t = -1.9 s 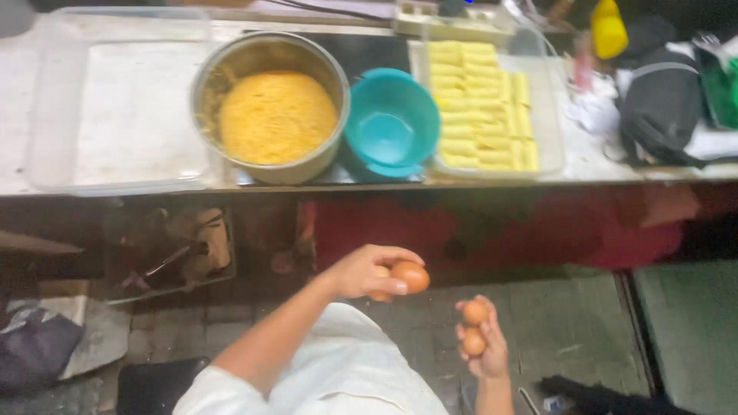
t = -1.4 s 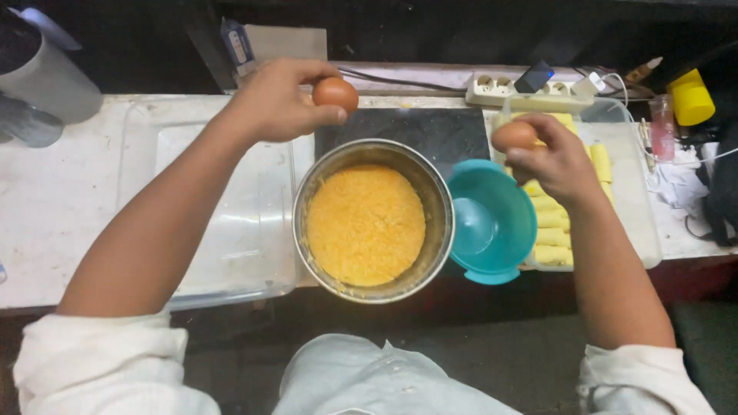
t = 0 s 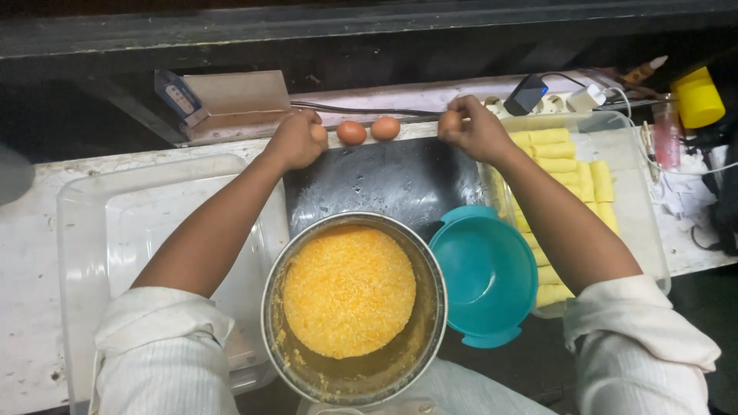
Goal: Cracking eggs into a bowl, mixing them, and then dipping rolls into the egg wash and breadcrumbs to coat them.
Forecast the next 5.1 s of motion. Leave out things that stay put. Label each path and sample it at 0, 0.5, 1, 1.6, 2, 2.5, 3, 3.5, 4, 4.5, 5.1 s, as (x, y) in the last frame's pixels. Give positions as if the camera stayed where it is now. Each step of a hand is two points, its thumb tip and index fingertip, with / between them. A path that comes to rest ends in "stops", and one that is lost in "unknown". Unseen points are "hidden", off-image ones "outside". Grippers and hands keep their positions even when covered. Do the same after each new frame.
brown egg: (451, 123) (423, 123) (454, 126) (507, 269) (497, 267) (485, 266) (517, 263) (506, 244) (455, 172) (413, 123) hidden
left hand: (322, 145)/(318, 124) (322, 146)/(324, 122) (374, 155)/(383, 124) (513, 280)/(508, 262) (487, 269)/(483, 261) (474, 264)/(483, 258) (473, 261)/(501, 244) (489, 253)/(493, 226) (456, 205)/(470, 151) (362, 203)/(355, 190) (362, 234)/(353, 210)
right hand: (446, 135)/(453, 103) (425, 133)/(423, 107) (463, 122)/(460, 110) (507, 279)/(504, 251) (488, 276)/(484, 254) (494, 285)/(494, 267) (518, 284)/(524, 249) (518, 270)/(523, 224) (453, 192)/(456, 155) (409, 130)/(399, 107) (390, 147)/(390, 133)

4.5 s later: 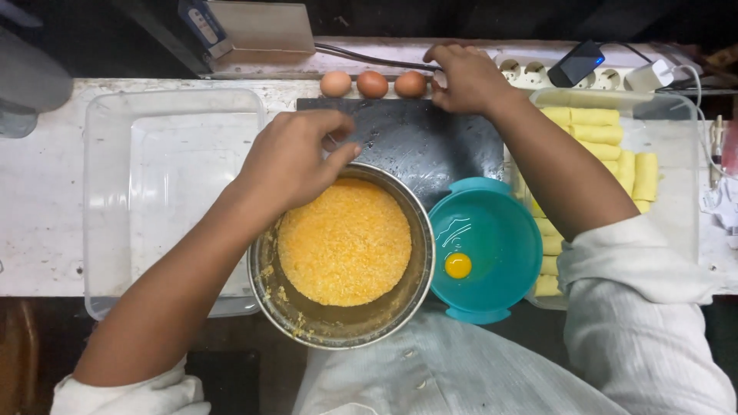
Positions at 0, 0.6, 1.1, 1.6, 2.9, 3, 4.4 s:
brown egg: (411, 85) (411, 88) (416, 86) (493, 200) (489, 232) (491, 233) hidden
left hand: (357, 148)/(353, 134) (352, 180)/(349, 155) (342, 182)/(338, 158) (494, 200)/(514, 168) (478, 228)/(482, 223) (479, 222)/(482, 221) (529, 217)/(530, 211)
right hand: (433, 86)/(426, 59) (411, 103)/(414, 88) (411, 99)/(410, 73) (519, 201)/(493, 177) (491, 251)/(501, 219) (495, 252)/(500, 218) (474, 248)/(496, 203)

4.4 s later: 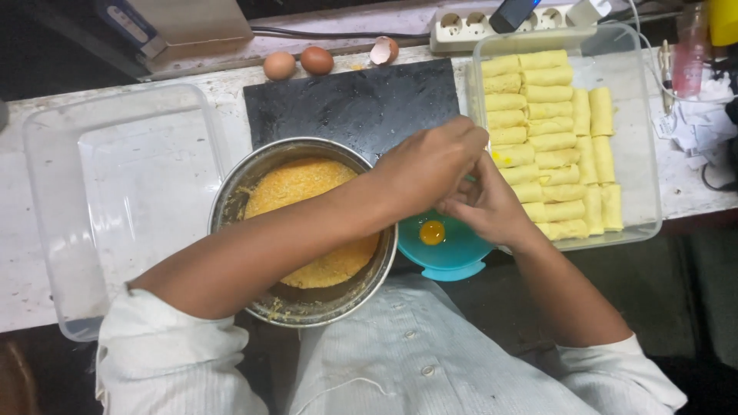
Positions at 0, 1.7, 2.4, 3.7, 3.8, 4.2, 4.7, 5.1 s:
left hand: (473, 162)/(473, 156) (232, 232)/(214, 207) (362, 278)/(353, 265) (315, 280)/(305, 273) (317, 284)/(308, 274) (305, 236)/(300, 221) stops

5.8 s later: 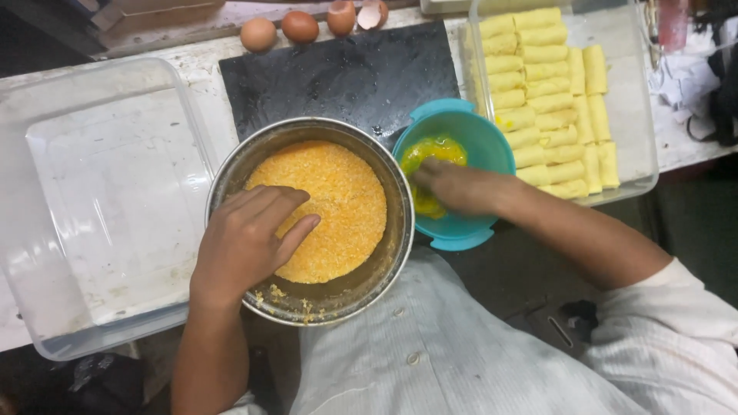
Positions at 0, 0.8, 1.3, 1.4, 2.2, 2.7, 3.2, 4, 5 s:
pale yellow roll: (514, 119) (514, 119) (514, 119) (514, 119) (514, 119) (514, 119) (523, 120) (438, 162) hidden
right hand: (448, 181)/(427, 174) (443, 191)/(428, 191) (447, 187)/(435, 179) (444, 190)/(428, 181) (470, 155)/(463, 146) (534, 125)/(521, 108) (516, 142)/(515, 122) (453, 173)/(436, 158) (461, 178)/(459, 183)

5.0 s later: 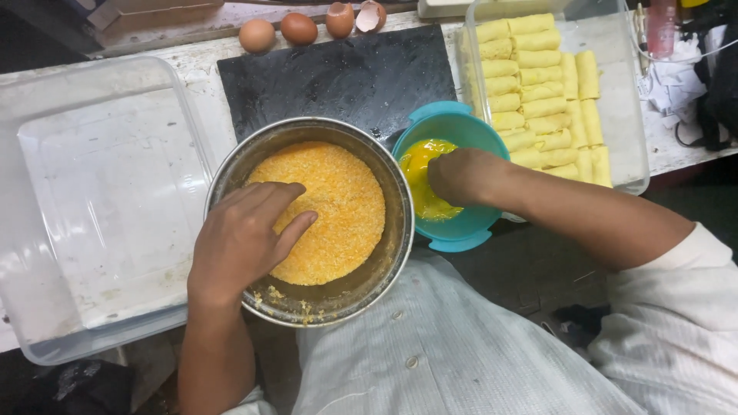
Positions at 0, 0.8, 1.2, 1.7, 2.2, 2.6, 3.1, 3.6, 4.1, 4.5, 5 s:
pale yellow roll: hidden (476, 164) (311, 255) hidden hidden hidden hidden (327, 232) (282, 243) (237, 253) (167, 269)
left hand: (312, 216)/(301, 192) (307, 201)/(307, 194) (312, 175)/(334, 148) (355, 222)/(362, 214) (373, 233)/(358, 223) (373, 217)/(368, 220) (327, 249)/(333, 213) (331, 255)/(326, 214) (316, 187)/(327, 190) (327, 225)/(314, 192) (227, 251)/(184, 255)
right hand: (456, 182)/(455, 186) (491, 168)/(480, 148) (353, 253)/(354, 256) (480, 185)/(481, 178) (479, 191)/(476, 177) (480, 195)/(473, 178) (469, 196)/(464, 182) (443, 203)/(437, 187) (440, 191)/(440, 181) (427, 205)/(424, 190) (425, 204)/(421, 186)

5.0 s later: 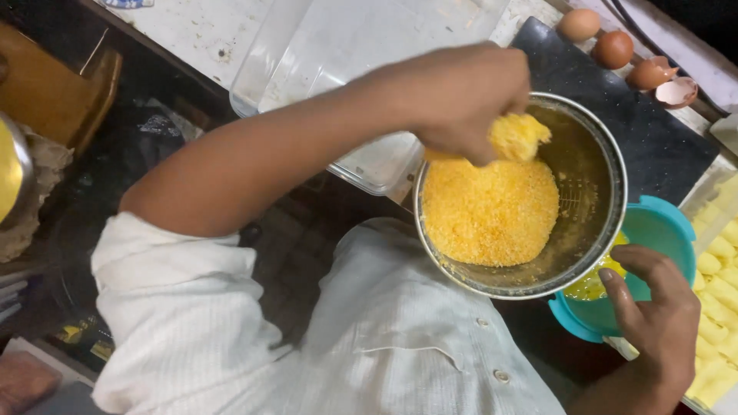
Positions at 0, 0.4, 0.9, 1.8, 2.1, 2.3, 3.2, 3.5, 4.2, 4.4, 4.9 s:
pale yellow roll: (496, 138) (360, 157) (424, 170) (424, 170) (424, 170) (424, 170) hidden hidden hidden hidden hidden
pale yellow roll: hidden hidden hidden (707, 305) outside outside (597, 243) (596, 256) (599, 261) (644, 270) (650, 266)
left hand: (483, 162)/(469, 136) (361, 177)/(380, 153) (373, 197)/(398, 171) (369, 181)/(388, 161) (376, 175)/(419, 115) (390, 156)/(411, 126) (543, 183)/(538, 173) (536, 186)/(534, 181) (536, 187)/(536, 180) (533, 184)/(532, 177) (530, 185)/(527, 176)
right hand: (607, 272)/(618, 256) (598, 270)/(611, 253) (623, 269)/(637, 254) (691, 310)/(698, 294) outside outside (602, 268)/(618, 255) (609, 267)/(609, 250) (611, 264)/(605, 254) (675, 284)/(649, 260) (628, 279)/(632, 253)

